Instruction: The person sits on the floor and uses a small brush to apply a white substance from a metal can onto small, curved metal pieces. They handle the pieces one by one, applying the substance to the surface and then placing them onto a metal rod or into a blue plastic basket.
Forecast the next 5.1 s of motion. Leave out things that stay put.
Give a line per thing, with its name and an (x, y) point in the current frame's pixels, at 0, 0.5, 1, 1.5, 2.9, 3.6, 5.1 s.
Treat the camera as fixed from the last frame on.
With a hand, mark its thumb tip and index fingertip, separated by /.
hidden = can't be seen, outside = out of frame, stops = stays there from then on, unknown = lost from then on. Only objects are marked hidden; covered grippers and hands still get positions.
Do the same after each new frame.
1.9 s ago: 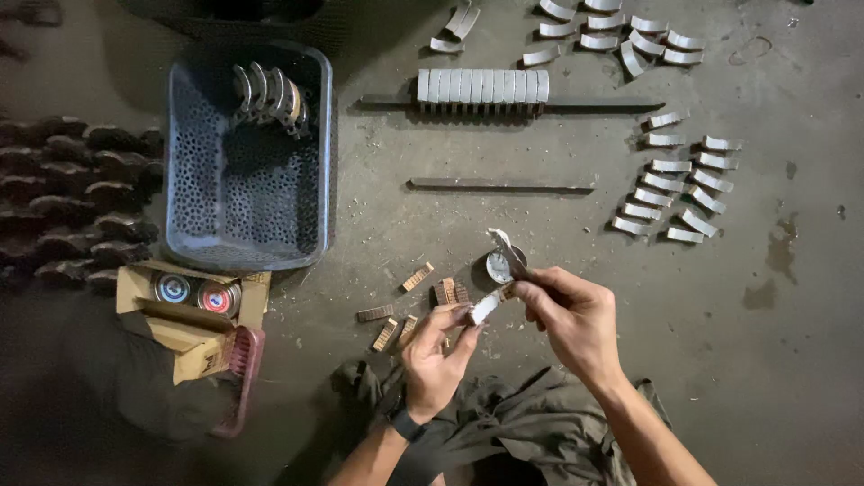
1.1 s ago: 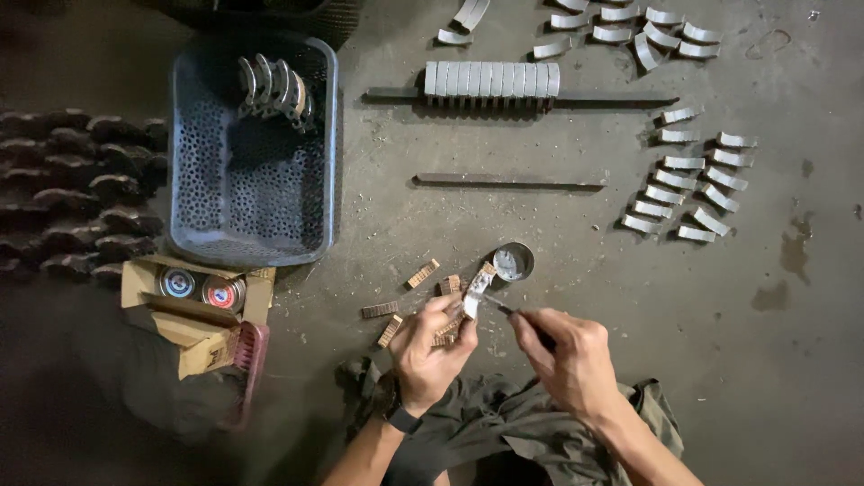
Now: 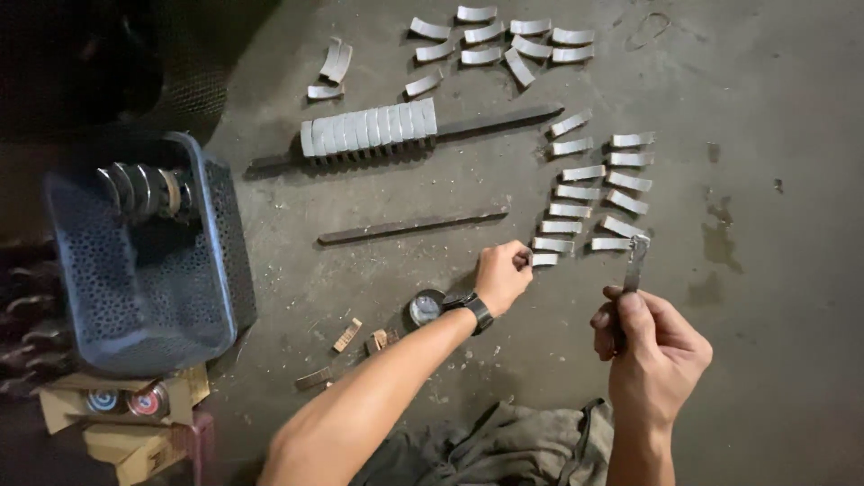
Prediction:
small metal spatula applicator: (630, 281) (468, 322) (397, 378) (384, 399) (365, 368) (410, 369) (431, 370)
curved brake lining piece: (347, 335) (347, 335) (327, 348) (340, 400) (371, 426) (363, 375) (415, 250)
left hand: (529, 262)/(526, 253) (337, 302)/(322, 315) (328, 367)/(315, 353) (345, 431)/(322, 419) (359, 394)/(375, 377) (362, 403)/(340, 399) (397, 268)/(386, 267)
right hand: (634, 294)/(615, 292) (486, 338)/(475, 336) (409, 391)/(410, 369) (405, 415)/(399, 420) (391, 393)/(379, 372) (428, 382)/(421, 386) (448, 384)/(446, 385)

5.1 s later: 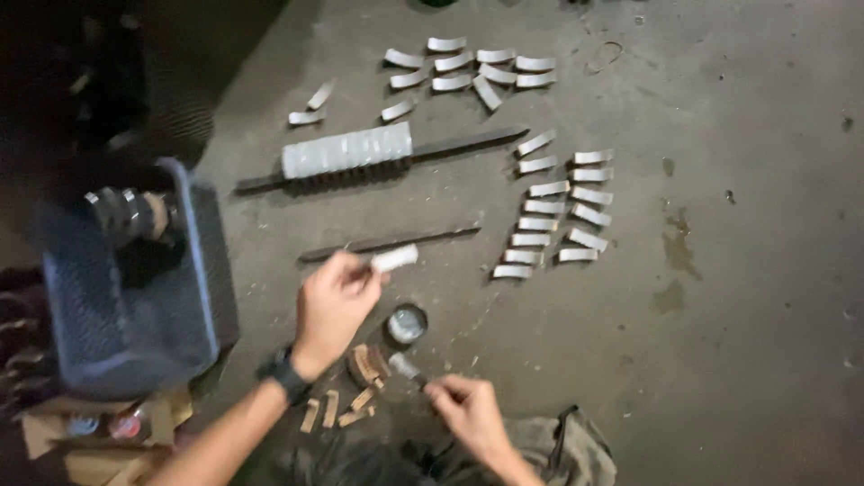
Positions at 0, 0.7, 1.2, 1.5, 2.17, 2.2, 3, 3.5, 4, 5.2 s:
small metal spatula applicator: (416, 378) (448, 364) (458, 341) (429, 334) (423, 358) (423, 360) (420, 333) (418, 351) (401, 362) (352, 415)
small open can of white paste: (406, 323) (406, 323) (406, 323) (412, 327) (398, 342) (398, 342) (389, 330) stops
curved brake lining piece: (394, 258) (549, 117) stops
curved brake lining piece: (297, 397) (297, 397) (297, 397) (297, 397) (297, 397) (297, 397) hidden hidden (317, 395) (316, 401)
left hand: (377, 276)/(367, 275) (487, 133)/(475, 139) (404, 373)/(373, 310) (427, 346)/(393, 298) (396, 349)/(388, 334) (397, 350)/(389, 334) (281, 400)/(268, 385) (300, 411)/(296, 390) (291, 404)/(292, 385) (311, 440)/(281, 448)
right hand: (432, 391)/(431, 393) (464, 379)/(462, 379) (470, 355)/(473, 340) (441, 343)/(447, 338) (434, 363)/(435, 373) (434, 365)/(435, 376) (427, 342)/(437, 336) (424, 362)/(434, 352) (413, 376)/(403, 381) (371, 432)/(372, 424)

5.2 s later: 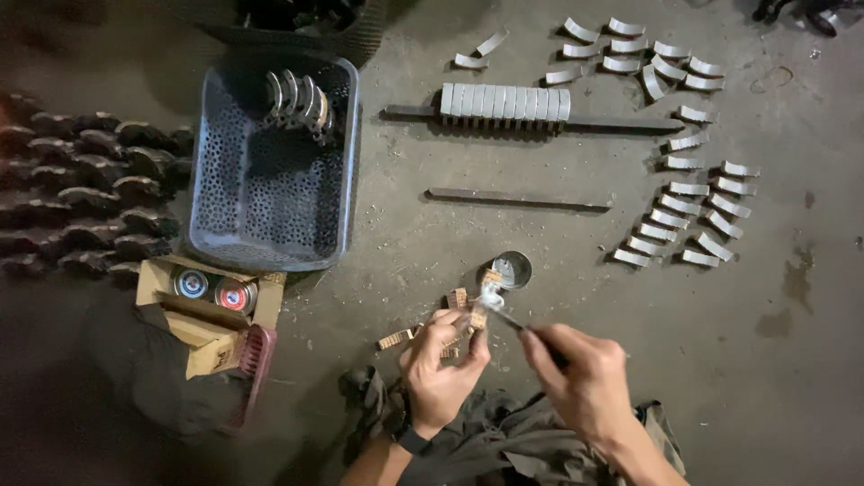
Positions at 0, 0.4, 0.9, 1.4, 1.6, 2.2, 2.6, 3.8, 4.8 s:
small metal spatula applicator: (510, 321) (528, 299) (500, 294) (535, 270) (532, 308) (519, 324) (536, 304) hidden (553, 298)
curved brake lining piece: (485, 298) (494, 306) (495, 350) (510, 318) (495, 302) (497, 298) (506, 307) (826, 108) (748, 147)
curved brake lining piece: (458, 303) (458, 303) (458, 303) (458, 303) (458, 303) (458, 303) (458, 303) hidden (430, 320)
left hand: (479, 330)/(460, 327) (491, 340)/(466, 337) (480, 319)/(499, 303) (491, 343)/(482, 325) (488, 334)/(467, 326) (491, 331)/(469, 328) (498, 340)/(478, 335) (768, 123)/(770, 108) (431, 314)/(426, 298)
right hand: (531, 338)/(527, 334) (544, 314)/(547, 308) (514, 321)/(506, 302) (549, 294)/(537, 286) (550, 334)/(537, 331) (536, 341)/(535, 334) (551, 319)/(550, 313) unknown

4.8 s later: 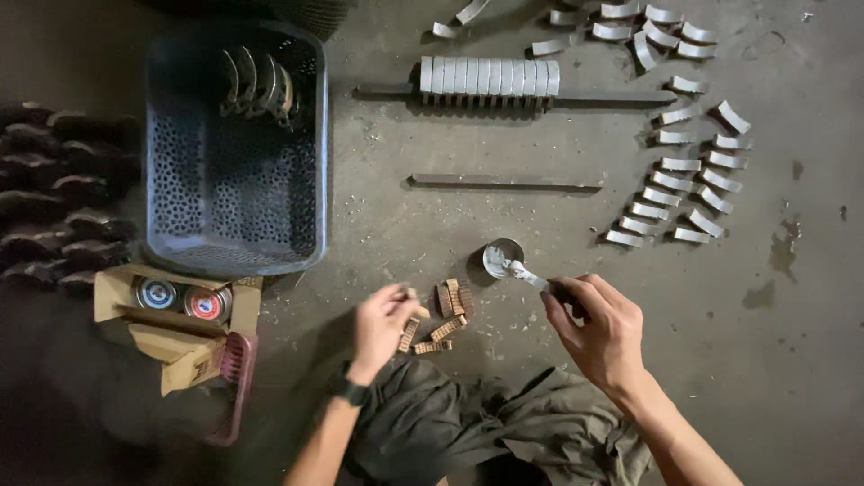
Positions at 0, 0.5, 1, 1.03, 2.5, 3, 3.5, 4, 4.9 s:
small metal spatula applicator: (540, 283) (524, 293) (532, 294) (529, 300) (529, 261) (508, 299) (513, 306) (550, 280) (518, 307)
curved brake lining piece: (412, 308) (464, 287) (479, 292) (479, 292) (502, 305) (480, 295) (488, 301) (454, 290) (779, 59)
left hand: (413, 301)/(407, 284) (455, 317)/(435, 307) (477, 327)/(453, 325) (477, 327)/(453, 325) (485, 332)/(476, 313) (476, 325)/(457, 319) (488, 330)/(468, 328) (445, 323)/(432, 301) (757, 62)/(752, 56)
right hand: (545, 295)/(551, 283) (544, 318)/(531, 324) (547, 319)/(542, 318) (547, 326)/(542, 324) (541, 288)/(532, 281) (527, 315)/(523, 326) (529, 322)/(528, 315) (566, 302)/(563, 299) (521, 319)/(532, 315)

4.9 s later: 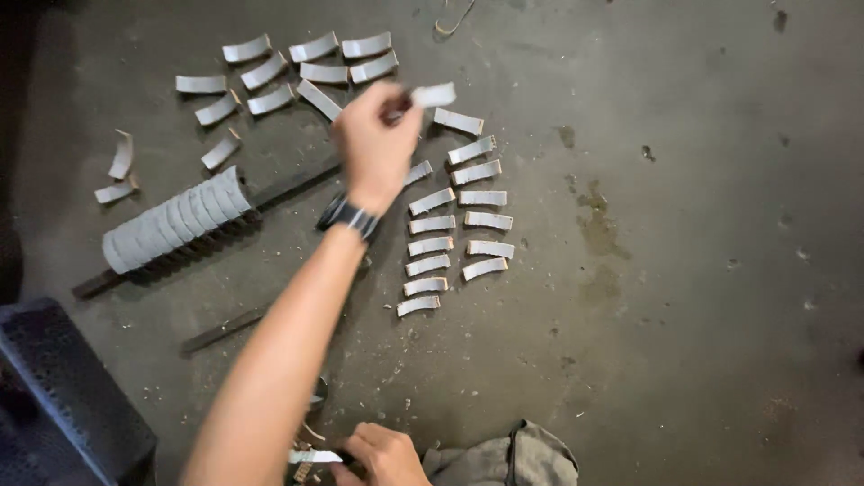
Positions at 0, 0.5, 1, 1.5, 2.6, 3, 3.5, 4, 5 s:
small metal spatula applicator: (331, 458) (316, 451) (277, 461) outside outside outside outside outside outside
curved brake lining piece: (432, 96) (415, 122) stops
curved brake lining piece: outside outside outside (223, 444) (234, 466) (245, 461) outside outside outside
curved brake lining piece: outside outside outside (226, 431) (228, 443) stops
curved brake lining piece: hidden outside outside (222, 481) outside stops
curved brake lining piece: hidden (288, 485) (288, 485) (228, 481) outside stops
curved brake lining piece: (291, 431) (291, 431) (291, 431) (252, 433) outside stops
left hand: (414, 106)/(407, 101) (321, 128)/(308, 120) (218, 475)/(190, 449) (232, 458)/(188, 439) outside/(209, 474) (269, 477)/(234, 476) outside outside outside
right hand: (339, 468)/(351, 455) (331, 460)/(333, 443) (291, 473)/(294, 457) outside outside outside outside outside outside

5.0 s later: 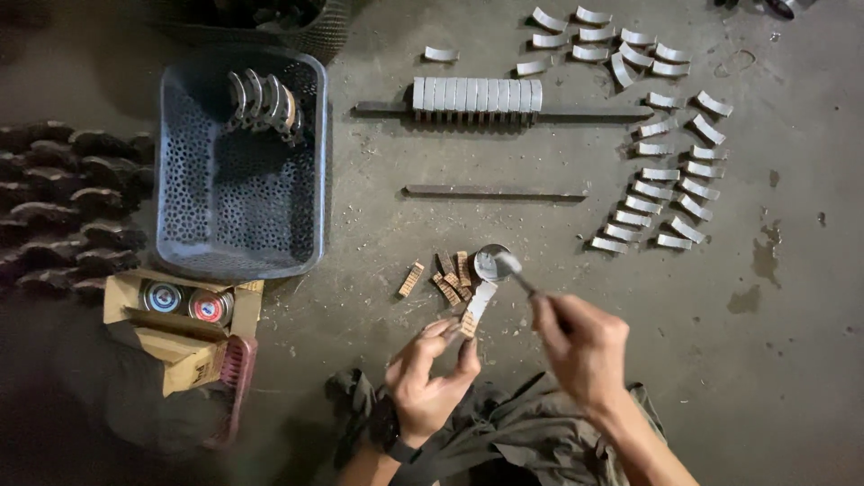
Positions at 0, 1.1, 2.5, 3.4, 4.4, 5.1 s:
small metal spatula applicator: (522, 282) (521, 278) (520, 307) (712, 253) (492, 292) (483, 325)
curved brake lining piece: (477, 309) (478, 310) (479, 292) (660, 257) stops
curved brake lining piece: (410, 279) (410, 279) (410, 279) (410, 279) (422, 296) (456, 304)
left hand: (470, 338)/(453, 328) (470, 338)/(455, 322) (476, 318)/(464, 293) (581, 238)/(576, 227) (409, 319)/(402, 307) (455, 333)/(433, 330)
right hand: (544, 304)/(541, 302) (534, 304)/(523, 306) (531, 317)/(533, 315) (712, 276)/(713, 272) (507, 314)/(504, 315) (507, 337)/(504, 332)

